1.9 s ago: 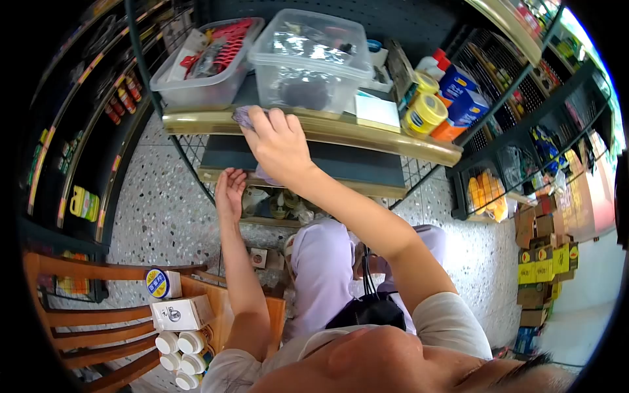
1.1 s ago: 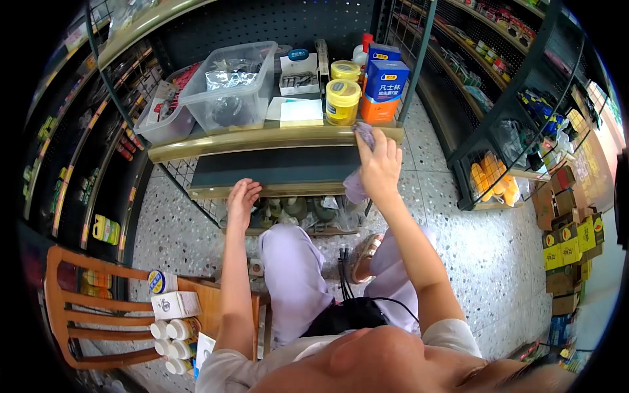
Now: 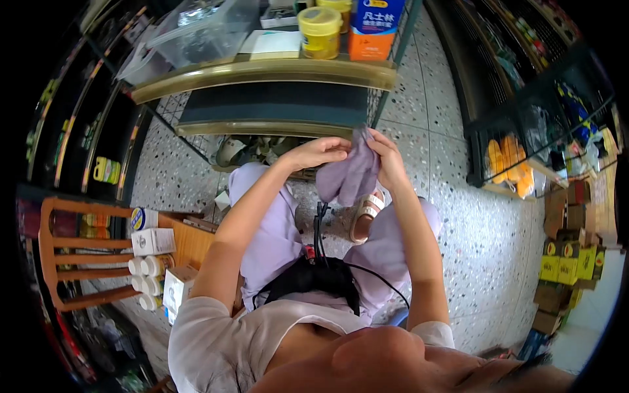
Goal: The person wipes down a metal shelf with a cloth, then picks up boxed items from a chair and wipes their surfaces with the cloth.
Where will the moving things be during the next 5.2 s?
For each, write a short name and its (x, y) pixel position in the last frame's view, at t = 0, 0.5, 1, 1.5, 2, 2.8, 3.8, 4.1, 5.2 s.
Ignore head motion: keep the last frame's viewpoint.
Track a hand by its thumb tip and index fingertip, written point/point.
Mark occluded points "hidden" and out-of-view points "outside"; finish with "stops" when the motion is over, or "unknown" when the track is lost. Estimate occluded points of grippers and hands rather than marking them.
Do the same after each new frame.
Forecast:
purple cloth: (352, 174) (326, 149) (313, 142) (304, 145) (323, 159) (342, 104) (358, 121) (350, 114) (345, 92)
left hand: (346, 157)/(352, 145) (311, 128)/(319, 131) (298, 132)/(294, 136) (290, 123)/(290, 117) (322, 150)/(322, 131) (344, 113)/(344, 96) (362, 122)/(365, 113) (365, 101)/(364, 94) (350, 73)/(347, 65)
right hand: (369, 141)/(361, 129) (355, 134)/(350, 132) (323, 140)/(342, 124) (323, 149)/(320, 139) (333, 139)/(325, 133) (347, 140)/(345, 139) (339, 150)/(337, 150) (340, 149)/(335, 150) (348, 148)/(346, 149)

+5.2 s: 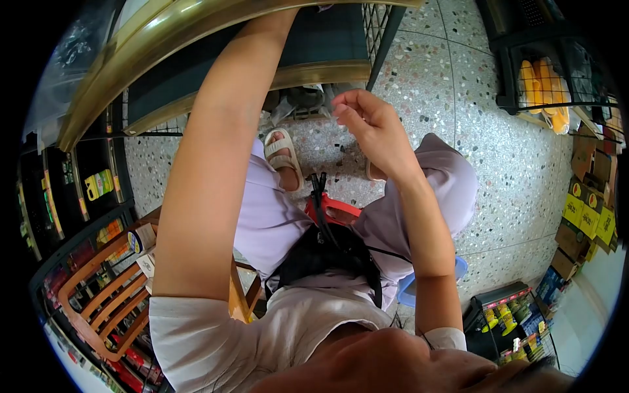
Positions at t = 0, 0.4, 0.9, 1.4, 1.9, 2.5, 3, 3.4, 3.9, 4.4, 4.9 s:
purple cloth: (324, 7) (287, 9) (247, 27) (285, 41) (274, 51) (254, 117) (221, 151) (262, 30) (246, 65) (229, 22) (218, 29)
left hand: outside outside outside (286, 51)/(292, 36) (275, 59)/(280, 46) (225, 97)/(247, 85) (191, 144)/(200, 121) (171, 131)/(177, 121) (169, 120)/(174, 113) (168, 122)/(175, 114) (163, 123)/(171, 115)
right hand: (339, 109)/(338, 106) (338, 110)/(335, 107) (338, 114)/(336, 110) (323, 109)/(318, 106) (324, 114)/(319, 111) (282, 131)/(299, 65) (216, 152)/(223, 109) (276, 41)/(258, 11) (258, 71)/(237, 71) (230, 22)/(233, 15) outside

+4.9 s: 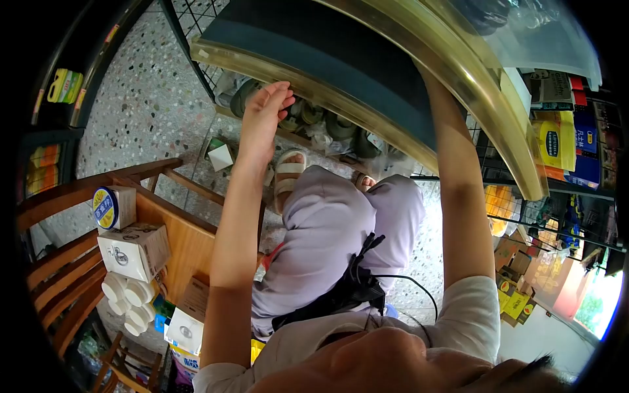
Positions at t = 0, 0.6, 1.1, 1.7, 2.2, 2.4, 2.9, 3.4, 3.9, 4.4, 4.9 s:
purple cloth: (392, 60) (383, 58) (368, 95) (338, 74) (335, 21) (341, 5) (327, 8) (310, 12) (288, 54) (282, 53) (262, 18)
left hand: (283, 87)/(288, 83) (285, 86)/(290, 82) (281, 84)/(286, 81) (281, 83)/(287, 82) (277, 84)/(283, 83) (277, 84)/(283, 82) (274, 84)/(283, 81) (271, 83)/(281, 80) (269, 79)/(278, 78) (266, 79)/(278, 78) (257, 79)/(268, 76)
right hand: (413, 31)/(417, 30) (385, 62)/(382, 50) (375, 109)/(360, 96) (349, 83)/(334, 69) (343, 24)/(338, 15) (351, 6)/outside outside (311, 16)/(309, 8) (297, 60)/(282, 48) (288, 59)/(270, 48) (267, 18)/(259, 8)

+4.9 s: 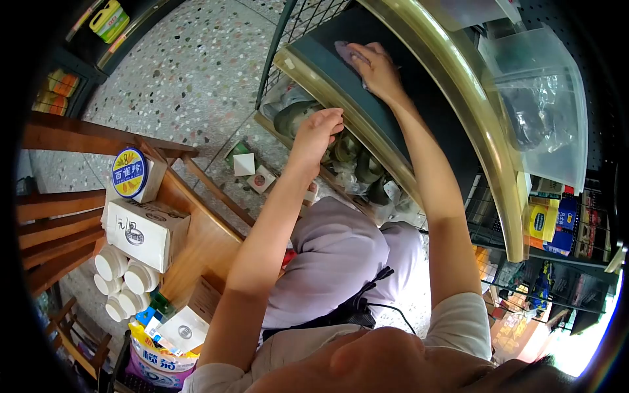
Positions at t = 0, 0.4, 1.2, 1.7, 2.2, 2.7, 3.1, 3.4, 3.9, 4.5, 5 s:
purple cloth: (350, 55) (372, 30) (360, 15) (351, 18) (311, 45) (340, 78) (386, 120) hidden hidden hidden hidden
right hand: (355, 58)/(350, 44) (376, 32)/(379, 23) (362, 16)/(363, 7) (351, 18)/(351, 9) (316, 49)/(307, 37) (343, 84)/(330, 72) (387, 130)/(376, 117) (448, 85)/(457, 74) (447, 46)/(459, 32) outside (374, 18)/(366, 11)

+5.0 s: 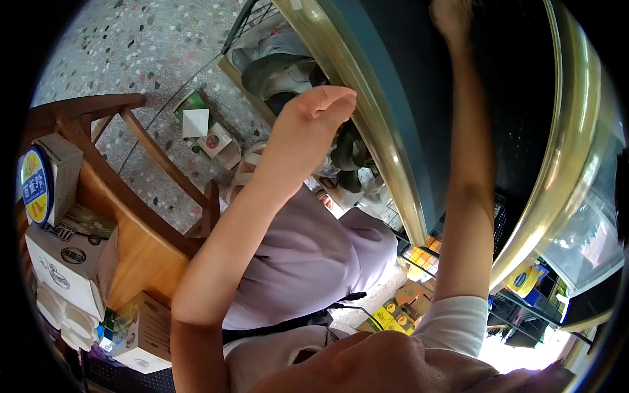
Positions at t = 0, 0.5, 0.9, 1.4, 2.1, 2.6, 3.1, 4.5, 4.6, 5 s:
purple cloth: hidden (452, 47) (466, 102) hidden hidden (467, 93) (470, 141) hidden hidden hidden
left hand: (354, 100)/(356, 98) (350, 102)/(353, 97) (358, 103)/(355, 99) (354, 104)/(353, 101) (353, 113)/(358, 108) (354, 110)/(356, 103) (356, 114)/(355, 102) (347, 113)/(348, 102) stops
right hand: outside (460, 62)/(450, 37) (470, 118)/(463, 94) (488, 121)/(506, 116) (474, 37)/(477, 16) (468, 102)/(466, 84) (469, 149)/(472, 132) (497, 149)/(518, 145) (491, 161)/(513, 160) (476, 164)/(496, 166)

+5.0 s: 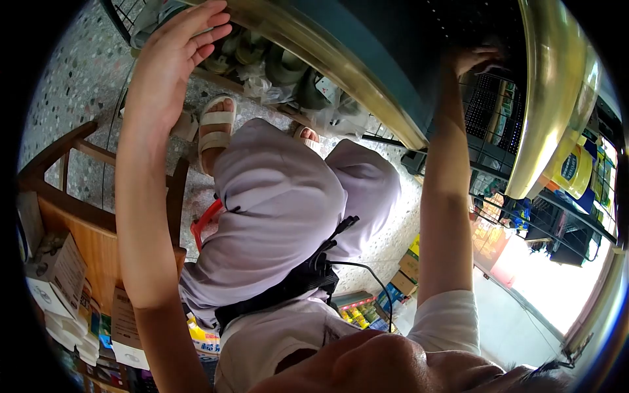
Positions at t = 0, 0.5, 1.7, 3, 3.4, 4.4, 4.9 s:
purple cloth: hidden hidden (425, 134) (407, 200) (310, 246) (304, 347) outside
left hand: (198, 14)/(215, 9) (204, 8)/(223, 3) (221, 17)/(230, 15) (564, 244)/(561, 192) unknown
right hand: (459, 40)/(483, 35) (444, 26)/(460, 26) (448, 149)/(441, 119) (407, 164)/(409, 147) (388, 170)/(401, 145) outside outside

